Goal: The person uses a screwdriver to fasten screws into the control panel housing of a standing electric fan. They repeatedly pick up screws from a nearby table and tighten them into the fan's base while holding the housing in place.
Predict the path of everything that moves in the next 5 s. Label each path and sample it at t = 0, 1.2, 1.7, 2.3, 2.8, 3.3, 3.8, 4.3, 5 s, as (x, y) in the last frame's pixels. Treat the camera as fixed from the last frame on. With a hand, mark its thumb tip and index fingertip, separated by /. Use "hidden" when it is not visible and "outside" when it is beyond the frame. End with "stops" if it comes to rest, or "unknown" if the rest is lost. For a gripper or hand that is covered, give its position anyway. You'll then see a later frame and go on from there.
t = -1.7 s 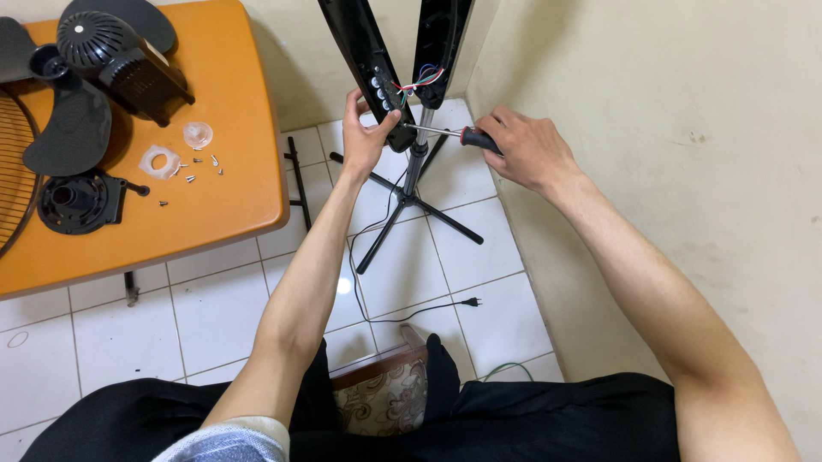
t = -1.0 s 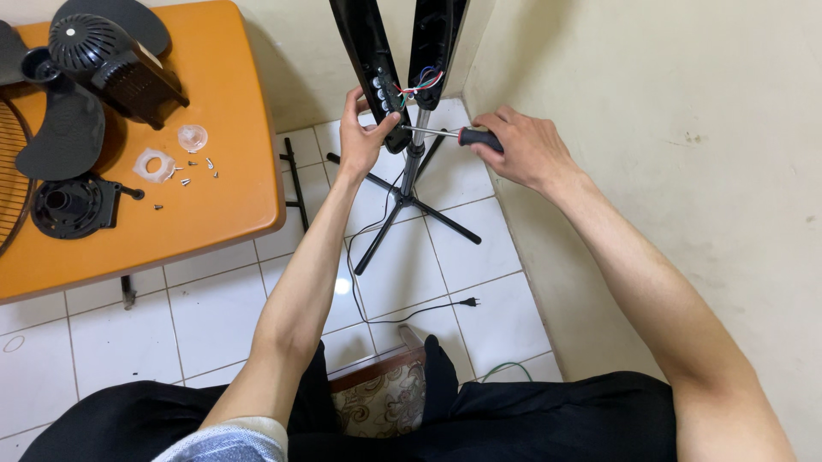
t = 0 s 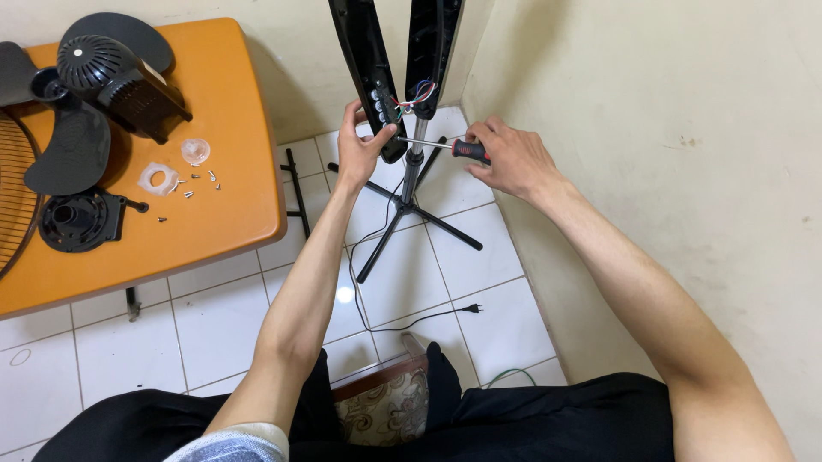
right hand: (471, 168)/(476, 143) (463, 156)/(471, 150) (462, 158)/(469, 155) (457, 167)/(473, 148) (456, 159)/(464, 156) (457, 161)/(466, 159) (459, 161)/(464, 161) (455, 163)/(464, 160) (455, 167)/(461, 166)

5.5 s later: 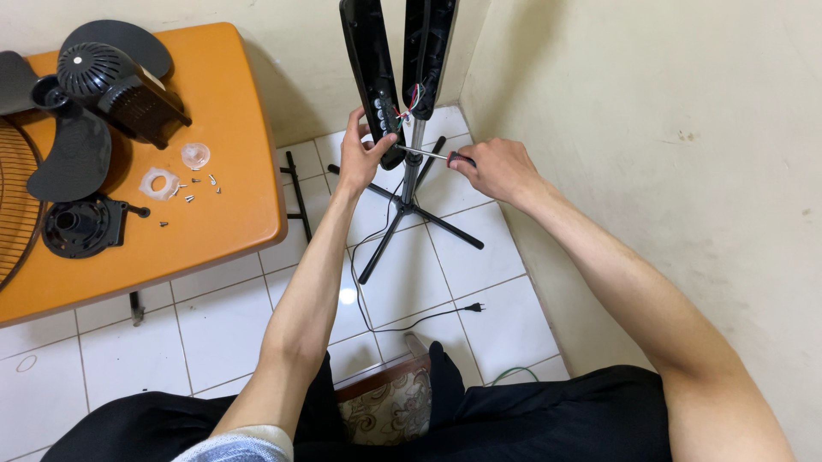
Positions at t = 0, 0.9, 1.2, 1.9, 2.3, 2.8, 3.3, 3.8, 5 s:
black and red screwdriver: (453, 159) (454, 155) (451, 162) (452, 160) (454, 161) (455, 159) (447, 160) (442, 161) (436, 163)
left hand: (394, 137)/(372, 104) (394, 138)/(373, 106) (393, 137)/(371, 106) (393, 137)/(370, 106) (396, 139)/(374, 109) (395, 142)/(371, 113) (379, 148)/(360, 103) (375, 152)/(360, 104) (370, 158)/(374, 104)
right hand: (453, 167)/(459, 166) (456, 166)/(460, 151) (448, 169)/(454, 169) (456, 181)/(461, 154) (456, 164)/(457, 167) (458, 166)/(466, 162) (449, 173)/(455, 161) (448, 176)/(454, 152) (437, 173)/(444, 166)

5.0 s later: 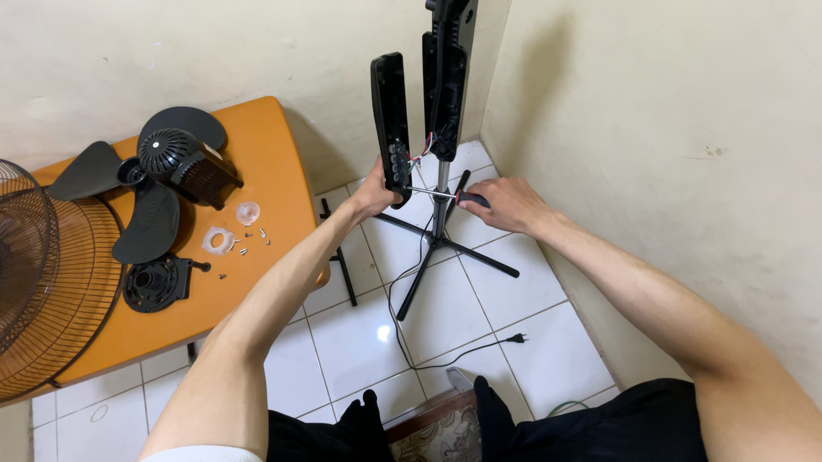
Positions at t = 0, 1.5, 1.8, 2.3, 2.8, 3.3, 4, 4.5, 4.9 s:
left hand: (400, 198)/(399, 150) (400, 197)/(402, 155) (403, 197)/(403, 156) (401, 194)/(403, 155) (396, 193)/(403, 150) (396, 197)/(400, 155) (396, 195)/(400, 155) (393, 193)/(402, 154) (400, 179)/(399, 153)
right hand: (463, 206)/(468, 199) (463, 203)/(466, 203) (464, 203)/(472, 193) (464, 206)/(472, 190) (456, 205)/(463, 213) (463, 202)/(470, 187) (466, 197)/(469, 182) (461, 203)/(464, 198) (466, 203)/(467, 189)

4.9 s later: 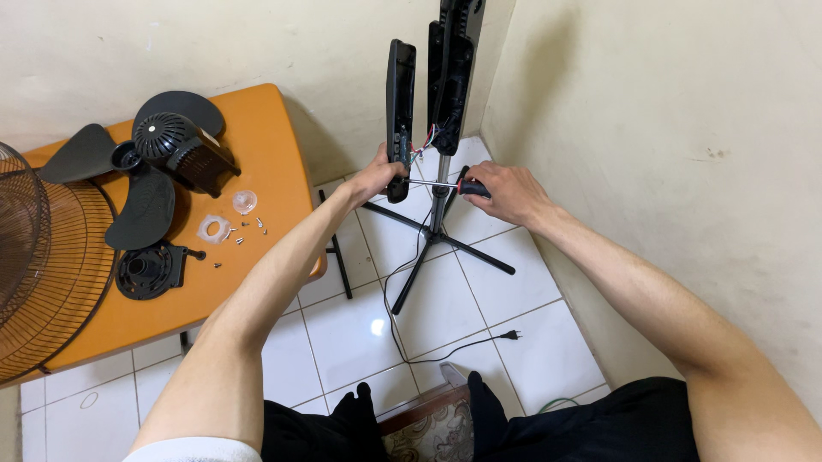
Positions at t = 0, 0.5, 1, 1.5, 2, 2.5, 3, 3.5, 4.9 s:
black and red screwdriver: (461, 186) (461, 189) (461, 190) (461, 192) (462, 197) (458, 200) (460, 197) (461, 202) (462, 205)
right hand: (468, 198)/(470, 184) (466, 202)/(470, 193) (461, 201)/(466, 185) (462, 203)/(470, 195) (456, 211)/(469, 201) (450, 206)/(451, 202) (456, 205)/(460, 201) (454, 204)/(458, 213) (456, 202)/(465, 220)

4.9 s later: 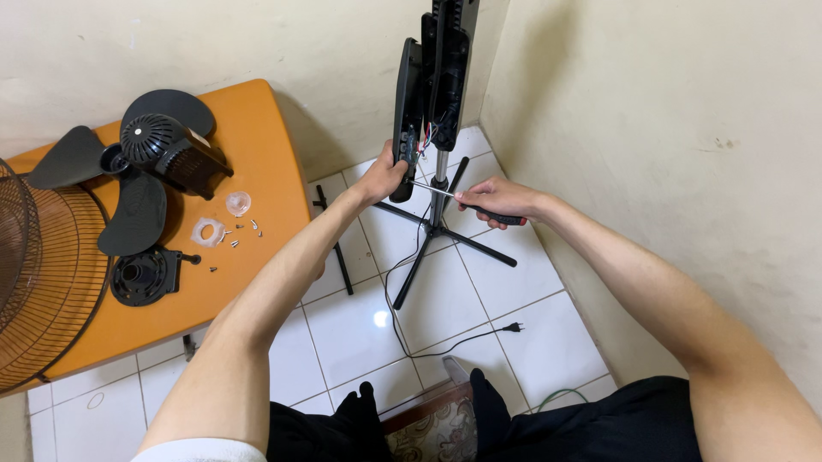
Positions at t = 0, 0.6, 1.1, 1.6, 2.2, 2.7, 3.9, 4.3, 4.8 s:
black and red screwdriver: (462, 199) (464, 199) (465, 198) (466, 202) (463, 205) (432, 188) (446, 181) (443, 168) (449, 166)
black fan control panel housing with buttons: (407, 117) (407, 117) (408, 115) (411, 117) (407, 120) (392, 99) (391, 94) (383, 93) (379, 101)
left hand: (403, 162)/(407, 145) (405, 163)/(408, 143) (406, 165)/(411, 141) (409, 168)/(411, 142) (408, 167)/(406, 141) (388, 133)/(392, 128) (375, 116)/(394, 122) (366, 108)/(392, 128) (371, 108)/(391, 133)
right hand: (456, 196)/(465, 214) (454, 199)/(468, 215) (455, 201)/(468, 214) (456, 205)/(471, 221) (451, 204)/(467, 225) (440, 206)/(445, 197) (443, 180)/(443, 192) (446, 180)/(452, 167) (459, 179)/(455, 161)

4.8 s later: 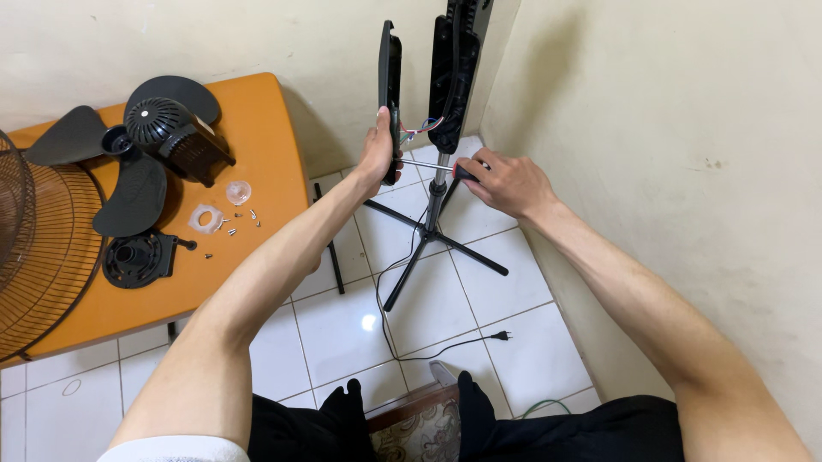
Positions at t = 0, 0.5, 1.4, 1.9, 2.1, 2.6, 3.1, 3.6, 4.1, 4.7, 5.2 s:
black and red screwdriver: (457, 169) (458, 170) (457, 173) (460, 172) (457, 166) (455, 170) (456, 178) (457, 176) (456, 181) (464, 197) (499, 156)
black fan control panel housing with buttons: (389, 101) (381, 105) (390, 121) (395, 109) (388, 119) (390, 97) (397, 120) (384, 117) (382, 115) (413, 104) (392, 121)
left hand: (381, 107)/(399, 133) (377, 111)/(393, 138) (385, 117)/(397, 147) (389, 119)/(395, 137) (382, 117)/(398, 143) (383, 115)/(393, 137) (382, 124)/(405, 149) (369, 144)/(401, 149) (378, 153)/(396, 148) (402, 164)/(395, 139) (423, 165)/(386, 140)
right hand: (466, 183)/(463, 165) (459, 181)/(462, 163) (460, 185)/(465, 166) (461, 181)/(465, 177) (456, 175)/(462, 161) (453, 182)/(461, 175) (454, 185)/(466, 177) (458, 191)/(465, 175) (455, 192)/(466, 178) (459, 195)/(467, 207) (484, 165)/(495, 167)

